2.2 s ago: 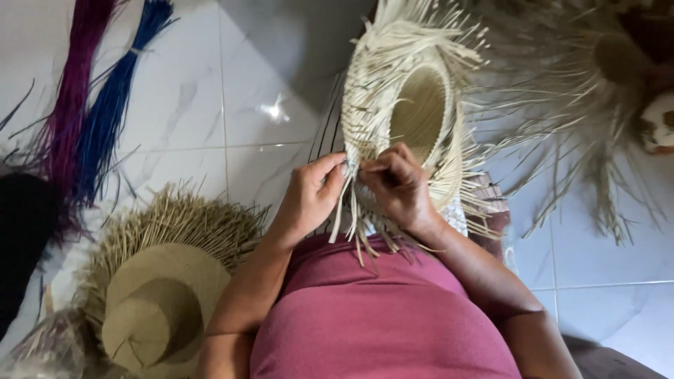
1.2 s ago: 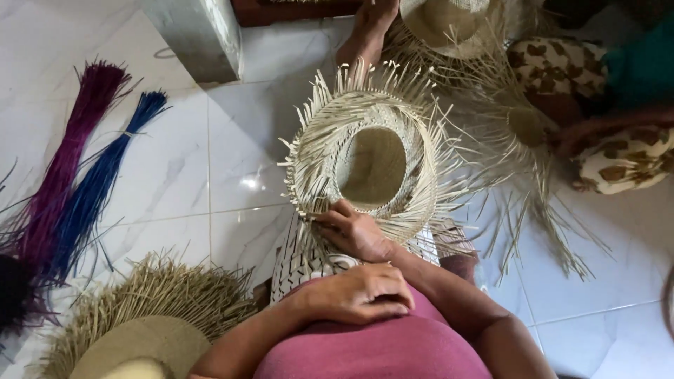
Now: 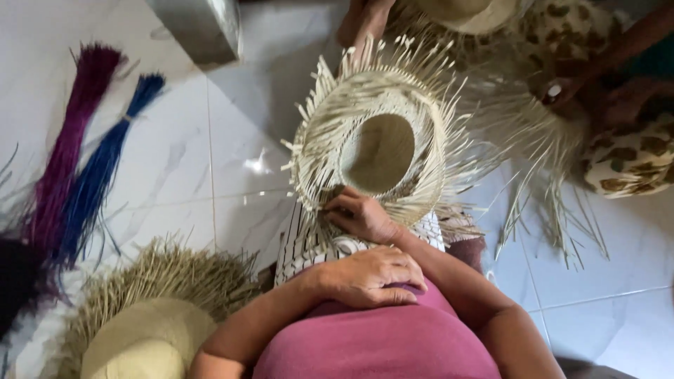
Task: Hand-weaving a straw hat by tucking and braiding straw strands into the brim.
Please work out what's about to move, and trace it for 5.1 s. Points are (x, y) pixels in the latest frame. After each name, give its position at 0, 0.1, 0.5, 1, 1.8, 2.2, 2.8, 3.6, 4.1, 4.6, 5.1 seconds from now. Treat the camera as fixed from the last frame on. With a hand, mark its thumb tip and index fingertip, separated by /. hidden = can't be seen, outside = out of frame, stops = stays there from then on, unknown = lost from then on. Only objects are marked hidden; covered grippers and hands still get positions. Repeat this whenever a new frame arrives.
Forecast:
left hand: (411, 300)/(421, 291) (410, 299)/(421, 291) (412, 301)/(422, 288) (413, 298)/(426, 287) (297, 209)/(306, 198) (322, 215)/(331, 209) (321, 206)/(320, 202) (332, 204)/(316, 193) (329, 200)/(332, 205) (324, 199)/(322, 202) (320, 202)/(323, 205)
right hand: (331, 219)/(329, 211) (331, 219)/(329, 212) (330, 215)/(330, 208) (334, 216)/(332, 208) (355, 213)/(353, 207) (350, 210)/(346, 203) (347, 212)/(341, 207) (345, 213)/(337, 207) (344, 213)/(331, 202) (363, 218)/(337, 201) (369, 222)/(343, 205)

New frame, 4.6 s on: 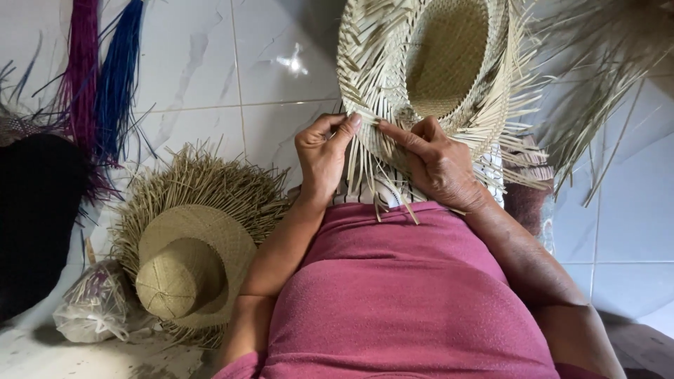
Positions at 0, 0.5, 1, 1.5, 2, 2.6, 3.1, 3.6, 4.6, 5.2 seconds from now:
unfinished pale straw hat: (432, 63) (437, 64) (437, 67) (438, 68) (439, 69) (438, 69) (441, 70) (447, 70) (443, 63) (437, 67)
left hand: (363, 117)/(360, 120) (358, 120)/(361, 124) (345, 107)/(352, 126) (367, 119)/(363, 116) (371, 124)/(364, 116) (370, 126)/(366, 122) (360, 136)/(366, 117) (359, 136)/(373, 125) (365, 152)/(370, 149) (362, 127)/(361, 125)
right hand: (410, 145)/(380, 122) (415, 150)/(387, 126) (412, 151)/(387, 129) (402, 147)/(384, 135) (404, 146)/(383, 132) (401, 145)/(388, 134) (405, 147)/(387, 135) (413, 143)/(394, 139) (393, 137)/(385, 131) (391, 139)/(385, 132)

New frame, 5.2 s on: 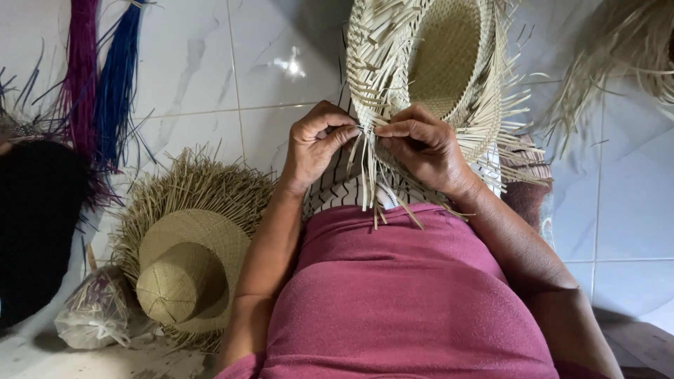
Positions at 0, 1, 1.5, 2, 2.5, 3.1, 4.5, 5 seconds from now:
unfinished pale straw hat: (430, 65) (429, 62) (423, 55) (424, 53) (429, 51) (434, 52) (437, 52) (440, 54)
left hand: (357, 127)/(356, 125) (374, 134)/(373, 136) (350, 106)/(348, 105) (332, 100)/(339, 107) (331, 90)/(334, 115) (346, 97)/(355, 103) (356, 112)/(359, 100) (361, 121)/(367, 108)
right hand: (386, 139)/(379, 132) (384, 139)/(370, 126) (384, 130)/(366, 113) (402, 136)/(379, 114) (399, 134)/(376, 115) (392, 131)/(371, 116) (390, 125)/(377, 111) (386, 126)/(380, 121)

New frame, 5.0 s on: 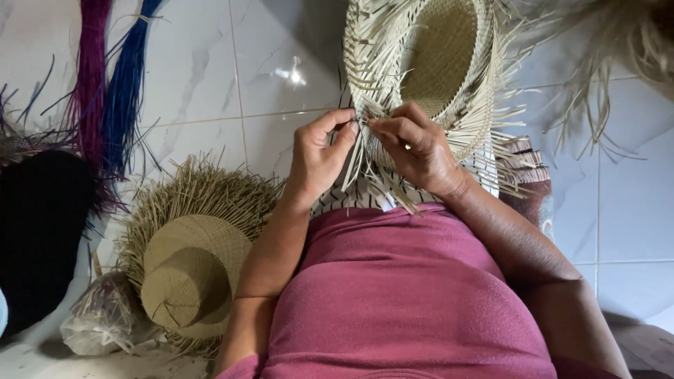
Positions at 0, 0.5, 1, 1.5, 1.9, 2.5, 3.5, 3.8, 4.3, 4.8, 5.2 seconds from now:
left hand: (354, 126)/(360, 114) (344, 123)/(356, 114) (344, 124)/(354, 121) (343, 130)/(344, 127) (347, 119)/(346, 119) (340, 122)/(333, 115) (350, 119)/(348, 117) (349, 120)/(346, 117) (349, 123)/(348, 131) (353, 115)/(343, 133) (337, 108)/(333, 120)
right hand: (379, 131)/(372, 126) (376, 129)/(376, 124) (374, 131)/(374, 126) (372, 132)/(372, 129) (372, 134)/(371, 129) (376, 132)/(366, 122) (400, 144)/(376, 125) (411, 155)/(386, 133) (414, 154)/(391, 133) (410, 150)/(390, 133) (426, 135)/(416, 118)

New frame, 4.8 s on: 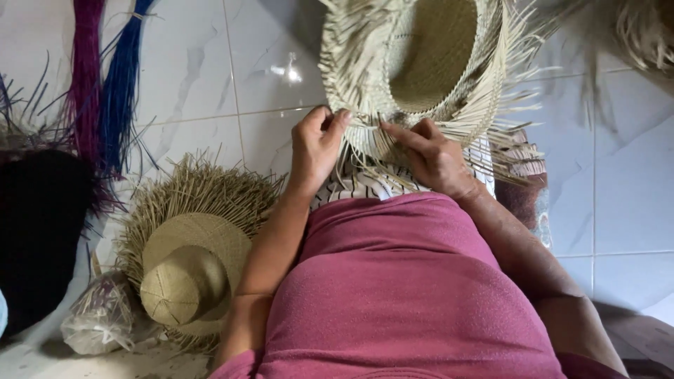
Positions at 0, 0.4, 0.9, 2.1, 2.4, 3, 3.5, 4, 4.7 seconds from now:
left hand: (349, 111)/(339, 129) (333, 104)/(329, 116) (342, 120)/(344, 110) (343, 114)/(348, 111) (350, 118)/(355, 117) (335, 120)/(349, 110) (337, 125)/(349, 111) (336, 125)/(343, 113) (333, 129)/(352, 119)
right hand: (408, 145)/(387, 129) (424, 130)/(413, 113) (422, 135)/(412, 117) (378, 139)/(367, 126) (379, 140)/(370, 127) (383, 135)/(364, 124) (380, 139)/(359, 127) (376, 140)/(358, 128) (381, 139)/(363, 132)

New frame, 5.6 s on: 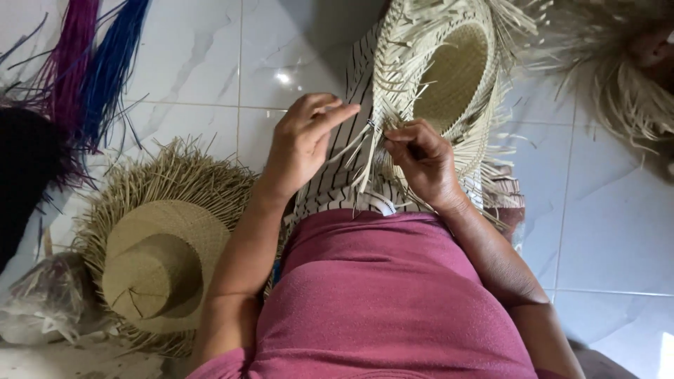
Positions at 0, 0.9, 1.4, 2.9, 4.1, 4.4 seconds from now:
left hand: (329, 117)/(356, 104) (365, 127)/(364, 124) (371, 131)/(367, 124) (358, 114)/(356, 120) (353, 147)/(347, 148) (333, 168)/(327, 175)
right hand: (389, 142)/(389, 134) (391, 142)/(389, 135) (388, 145)/(387, 138) (406, 162)/(383, 144) (405, 157)/(385, 140) (404, 156)/(385, 141)

